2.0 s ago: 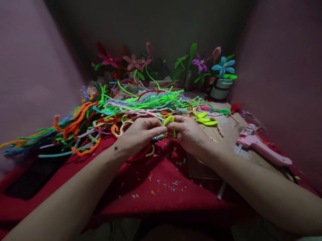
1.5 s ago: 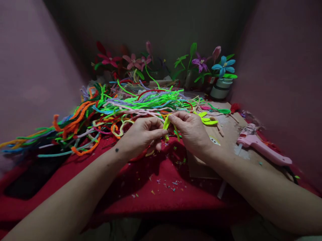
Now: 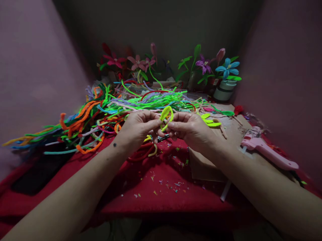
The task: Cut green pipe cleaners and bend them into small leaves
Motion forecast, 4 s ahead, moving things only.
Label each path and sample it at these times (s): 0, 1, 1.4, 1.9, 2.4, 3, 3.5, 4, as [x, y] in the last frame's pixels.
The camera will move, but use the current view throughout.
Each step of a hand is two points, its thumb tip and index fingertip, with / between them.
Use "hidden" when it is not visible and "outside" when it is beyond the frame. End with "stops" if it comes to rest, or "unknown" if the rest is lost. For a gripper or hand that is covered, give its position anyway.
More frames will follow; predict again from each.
neon yellow-green pipe cleaner leaf: [167, 116] [168, 116] [169, 116] [170, 120] [173, 123] [171, 122] [172, 127] [170, 121]
left hand: [168, 122]/[165, 124] [165, 128]/[163, 127] [168, 127]/[166, 127] [171, 125]/[171, 128] [171, 133]/[170, 135] [172, 129]/[169, 132] [173, 136]/[168, 141] [170, 129]/[168, 133]
right hand: [168, 123]/[172, 126] [170, 123]/[173, 127] [168, 123]/[171, 128] [173, 113]/[172, 118] [173, 113]/[179, 120] [170, 117]/[174, 122] [170, 119]/[176, 122] [171, 130]/[173, 134]

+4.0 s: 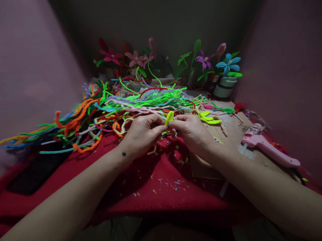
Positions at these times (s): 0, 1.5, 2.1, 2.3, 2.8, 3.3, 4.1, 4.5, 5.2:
neon yellow-green pipe cleaner leaf: [169, 118] [167, 119] [166, 122] [165, 123] [165, 123] [164, 127] [161, 127] [163, 124] [163, 123]
left hand: [169, 127]/[167, 130] [166, 124]/[165, 129] [168, 125]/[163, 127] [166, 127]/[162, 132] [169, 124]/[165, 126] [168, 124]/[163, 129] [168, 124]/[160, 133] [167, 124]/[165, 131] [163, 126]/[160, 134]
right hand: [170, 127]/[172, 132] [165, 124]/[168, 128] [164, 128]/[171, 134] [164, 131]/[171, 136] [165, 132]/[170, 138] [157, 135]/[166, 142] [163, 134]/[167, 143] [166, 131]/[167, 137] [166, 132]/[166, 135]

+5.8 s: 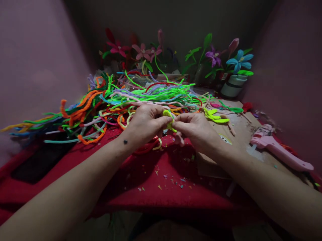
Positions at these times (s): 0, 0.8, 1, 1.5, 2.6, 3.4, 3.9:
neon yellow-green pipe cleaner leaf: [170, 118] [174, 115] [179, 109] [180, 109] [184, 107] [181, 110] [172, 116]
left hand: [171, 121]/[166, 128] [168, 123]/[166, 128] [174, 118]/[170, 121] [180, 127]/[179, 128] [184, 124]/[179, 130] [177, 117]/[173, 120] [174, 114]/[174, 116]
right hand: [171, 127]/[173, 131] [173, 123]/[177, 129] [176, 116]/[180, 122] [175, 116]/[180, 122] [178, 113]/[182, 121] [175, 113]/[181, 121] [170, 124]/[175, 132]

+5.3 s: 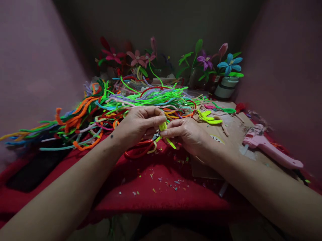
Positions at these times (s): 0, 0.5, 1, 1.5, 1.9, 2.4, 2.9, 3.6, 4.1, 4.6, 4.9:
neon yellow-green pipe cleaner leaf: [164, 129] [162, 132] [160, 133] [161, 131] [164, 130] [164, 128] [172, 118] [177, 110] [177, 110] [169, 115] [168, 117]
left hand: [166, 119]/[164, 124] [161, 124]/[155, 129] [163, 123]/[156, 129] [164, 122]/[159, 128] [168, 125]/[162, 132] [161, 115]/[161, 121] [167, 127]/[161, 134] [176, 127]/[175, 131] [177, 128]/[171, 132] [165, 120]/[162, 127] [168, 120]/[168, 124]
right hand: [160, 133]/[169, 137] [159, 137]/[167, 143] [157, 136]/[167, 140] [158, 136]/[165, 138] [160, 135]/[167, 137] [162, 133]/[170, 137] [166, 121]/[173, 129] [171, 113]/[178, 123] [170, 114]/[179, 125] [168, 116]/[170, 125] [166, 123]/[171, 128]

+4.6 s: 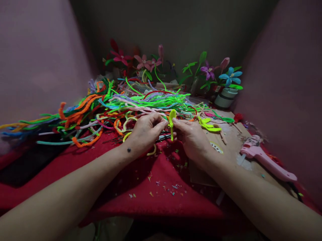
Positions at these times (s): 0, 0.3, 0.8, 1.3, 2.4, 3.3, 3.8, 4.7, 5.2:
neon yellow-green pipe cleaner leaf: [172, 119] [171, 120] [167, 125] [167, 128] [168, 128] [166, 129] [169, 128] [165, 142] [172, 119]
left hand: [168, 123]/[164, 130] [171, 124]/[171, 128] [167, 130]/[168, 131] [165, 133]/[168, 134] [167, 131]/[169, 131] [168, 126]/[167, 130] [170, 126]/[168, 131] [169, 126]/[170, 130] [171, 124]/[162, 133]
right hand: [172, 119]/[172, 129] [168, 126]/[173, 132] [168, 133]/[170, 137] [167, 136]/[170, 141] [167, 135]/[173, 140] [164, 134]/[169, 139] [167, 133]/[173, 139] [164, 136]/[170, 142] [171, 125]/[172, 130]

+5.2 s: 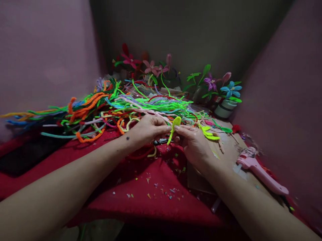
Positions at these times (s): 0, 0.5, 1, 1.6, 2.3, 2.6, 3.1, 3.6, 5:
neon yellow-green pipe cleaner leaf: [176, 124] [176, 126] [176, 124] [175, 128] [175, 129] [173, 132] [177, 132] [179, 133] [181, 130]
left hand: [174, 129]/[165, 136] [172, 130]/[167, 136] [174, 134]/[172, 136] [173, 133]/[170, 136] [172, 132]/[172, 130] [171, 133]/[173, 135] [171, 133]/[168, 137] [169, 133]/[166, 138] [174, 135]/[165, 141]

